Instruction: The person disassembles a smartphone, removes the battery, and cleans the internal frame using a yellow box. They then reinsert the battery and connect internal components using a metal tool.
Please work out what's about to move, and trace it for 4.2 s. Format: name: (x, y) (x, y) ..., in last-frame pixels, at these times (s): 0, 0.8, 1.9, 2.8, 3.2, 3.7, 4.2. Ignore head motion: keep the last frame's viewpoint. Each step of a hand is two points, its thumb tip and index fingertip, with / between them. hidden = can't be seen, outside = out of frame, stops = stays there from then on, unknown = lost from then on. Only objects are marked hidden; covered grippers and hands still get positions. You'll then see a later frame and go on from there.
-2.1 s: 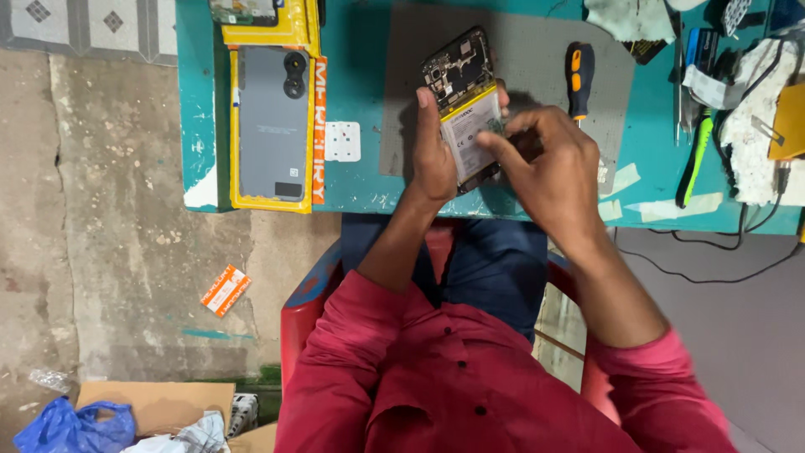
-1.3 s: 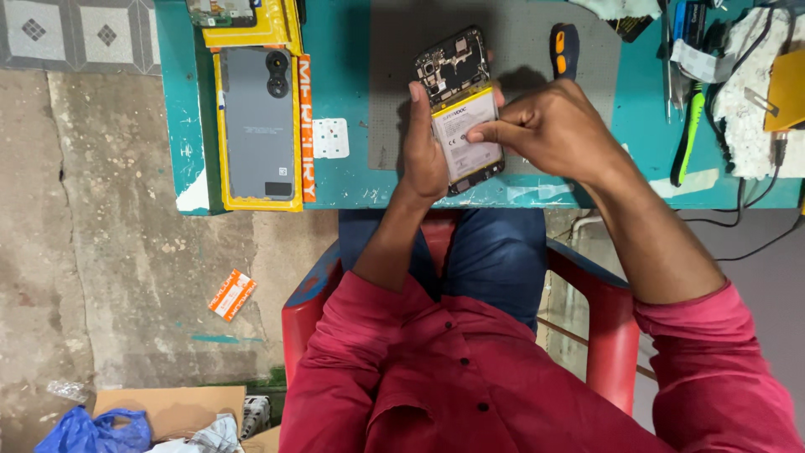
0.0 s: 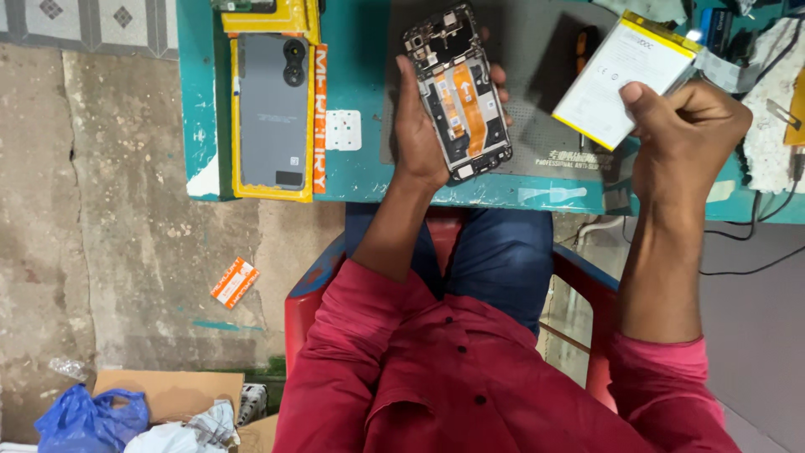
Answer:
smartphone frame with circuit board: (458, 93) (336, 162) (467, 113) (499, 118) (498, 117) (488, 123) (485, 117)
white battery with yellow edges: (625, 81) (466, 82) (391, 99) stops
black and orange screwdriver: (585, 50) (585, 50) (669, 47) (669, 78) stops
left hand: (392, 62)/(479, 33) (253, 169)/(335, 107) (403, 87)/(490, 59) (448, 93)/(510, 106) (453, 95)/(518, 104) (455, 97)/(513, 102) (440, 92)/(508, 89)
right hand: (626, 91)/(651, 124) (478, 98)/(484, 115) (659, 103)/(656, 61) (484, 116)/(498, 103) (496, 111)/(497, 106) (501, 107)/(503, 109) (506, 107)/(509, 108)

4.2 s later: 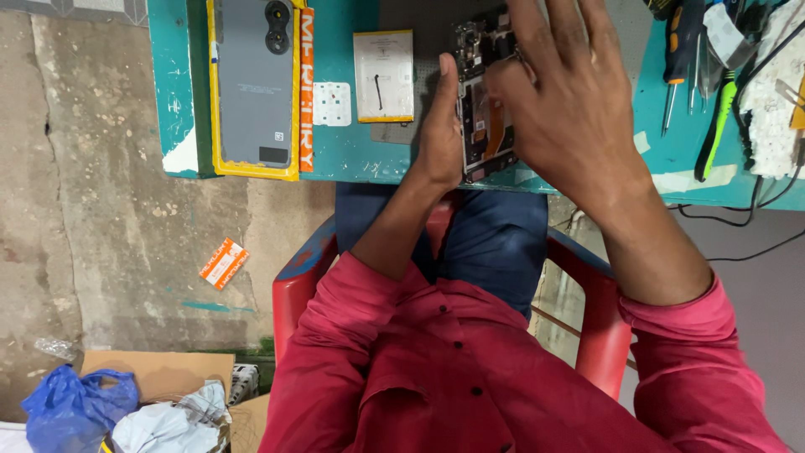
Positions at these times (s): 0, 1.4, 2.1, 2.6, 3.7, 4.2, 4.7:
smartphone frame with circuit board: (485, 98) (474, 87) (491, 86) (521, 102) (488, 89) (480, 100) (490, 117)
long metal tweezers: (694, 76) (694, 76) (694, 76) (694, 76) hidden (771, 110) (628, 167)
left hand: (438, 69)/(510, 68) (413, 58)/(495, 48) (464, 96)/(489, 39) (523, 123)/(513, 41) (484, 118)/(488, 42) (469, 136)/(491, 49) (471, 164)/(512, 79)
right hand: (509, 87)/(512, 88) (517, 163)/(524, 170) (486, 167)/(528, 110) (514, 168)/(527, 101) (721, 77)/(726, 58) (746, 119)/(760, 110) (566, 155)/(602, 156)

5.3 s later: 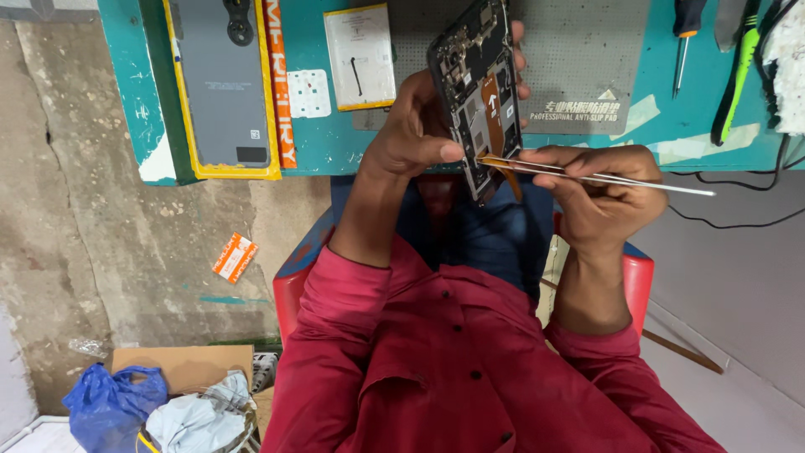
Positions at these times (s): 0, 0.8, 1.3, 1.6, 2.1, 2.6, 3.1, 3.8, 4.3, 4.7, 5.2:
smartphone frame with circuit board: (479, 98) (468, 96) (464, 94) (466, 88) (460, 86) (464, 85) (470, 84) (468, 81) stops
long metal tweezers: (596, 177) (592, 170) (589, 184) (536, 226) (500, 216) (514, 203) (520, 193) (524, 181) (529, 176) (537, 166) (544, 162)
left hand: (461, 155)/(498, 59) (464, 153)/(484, 48) (459, 151)/(481, 45) (424, 127)/(485, 56) (406, 102)/(474, 50) (413, 111)/(479, 55) (424, 104)/(482, 56) (427, 95)/(486, 58) (417, 99)/(479, 54) (420, 96)/(478, 53) (423, 91)/(479, 52)
right hand: (547, 166)/(580, 164) (536, 163)/(570, 159) (526, 171)/(558, 170) (487, 193)/(503, 193) (468, 181)/(478, 188) (478, 179)/(485, 175) (483, 166)/(491, 161) (484, 150)/(491, 150) (488, 146)/(497, 148) (492, 138)/(500, 142) (492, 139)/(507, 134)

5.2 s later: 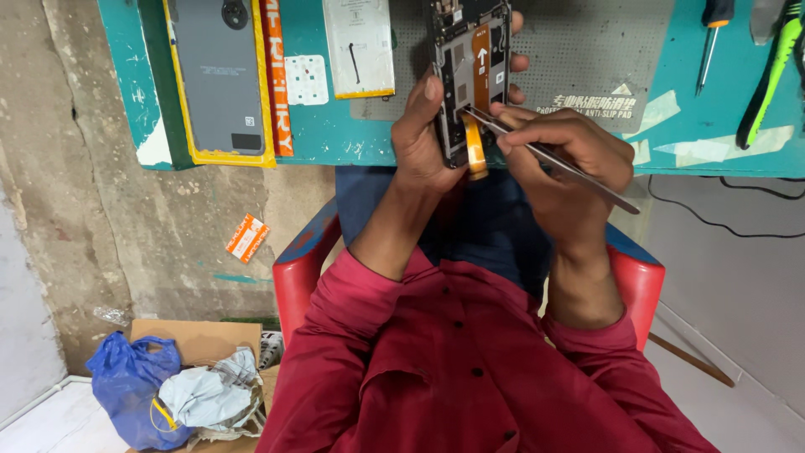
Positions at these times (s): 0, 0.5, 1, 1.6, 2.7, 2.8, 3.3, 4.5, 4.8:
smartphone frame with circuit board: (472, 65) (465, 69) (464, 71) (497, 73) (519, 67) (510, 64) (514, 52) (553, 45) (560, 46)
long metal tweezers: (551, 160) (701, 36) (614, 24) stops
black phone display panel: hidden hidden hidden hidden (442, 40) (438, 33) (444, 65) (447, 80) (447, 92)
left hand: (429, 80)/(490, 38) (419, 83)/(478, 23) (410, 101)/(493, 28) (449, 141)/(504, 52) (476, 139)/(424, 18) (464, 126)/(422, 17) (451, 77)/(410, 22) (444, 89)/(403, 34) (447, 100)/(402, 46)
right hand: (500, 132)/(515, 128) (638, 24)/(646, 41) (599, 50)/(637, 43) (458, 174)/(551, 110) (465, 165)/(536, 104) (465, 165)/(536, 103) (479, 159)/(537, 85) (519, 154)/(544, 131) (534, 162)/(540, 102)

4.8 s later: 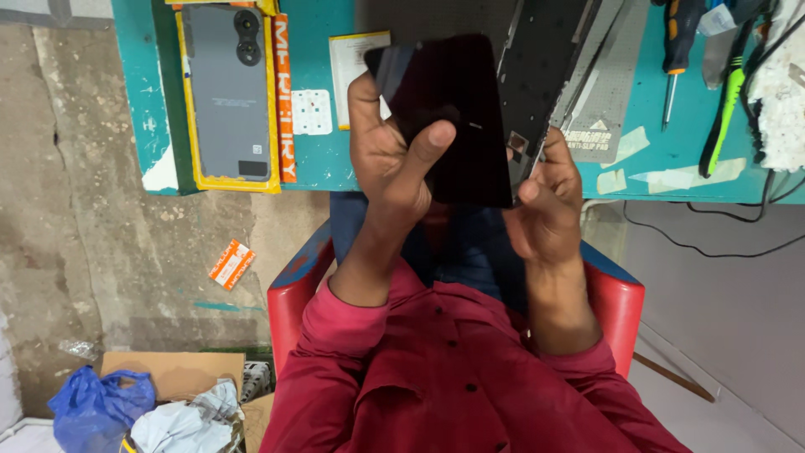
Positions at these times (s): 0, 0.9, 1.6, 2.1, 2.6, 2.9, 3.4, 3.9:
smartphone frame with circuit board: (546, 82) (595, 96) (579, 92) (580, 90) (581, 86) (510, 80) (454, 77) (460, 78)
black phone display panel: (448, 120) (445, 211) (376, 169) (368, 124) (387, 79) (446, 78) (393, 76) (393, 75)
left hand: (448, 127)/(406, 78) (459, 216)/(433, 209) (344, 152)/(353, 97) (332, 114)/(369, 99) (397, 93)/(322, 47) (455, 117)/(454, 87) (423, 101)/(444, 101) (445, 108)/(447, 101)
right hand: (525, 183)/(528, 130) (611, 183)/(545, 116) (621, 179)/(541, 130) (627, 170)/(544, 131) (609, 188)/(549, 117) (487, 172)/(515, 119) (453, 161)/(487, 116) (453, 158)/(484, 115)

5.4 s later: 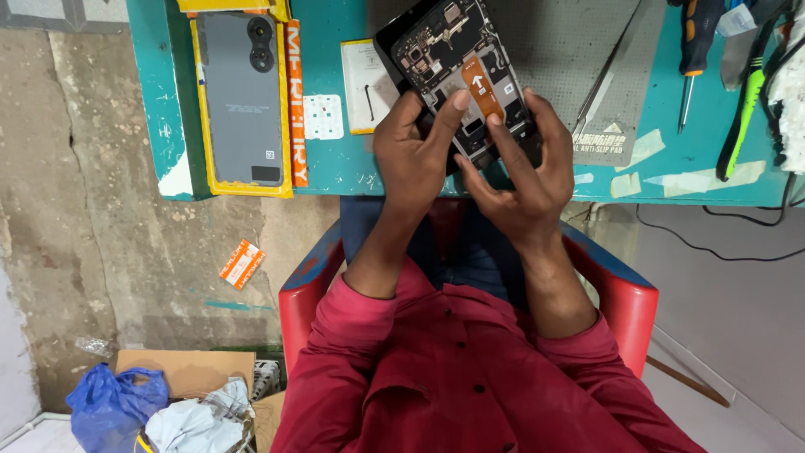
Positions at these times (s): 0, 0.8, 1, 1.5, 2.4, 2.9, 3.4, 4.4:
smartphone frame with circuit board: (463, 82) (461, 75) (457, 79) (463, 76) (581, 57) (588, 69) (587, 74) (462, 187)
black phone display panel: (398, 60) (395, 57) (392, 50) (395, 51) (377, 111) (438, 78) (449, 81) (415, 89)
left hand: (461, 101)/(459, 94) (464, 98)/(458, 87) (461, 88)/(456, 83) (445, 91)/(452, 87) (371, 110)/(338, 47) (445, 71)/(415, 22) (464, 89)/(429, 36) (412, 259)/(453, 177)
right hand: (461, 157)/(491, 118) (460, 156)/(491, 116) (459, 157)/(489, 117) (463, 157)/(495, 115) (651, 136)/(567, 96) (648, 142)/(566, 112) (647, 137)/(571, 110) (547, 211)/(463, 209)

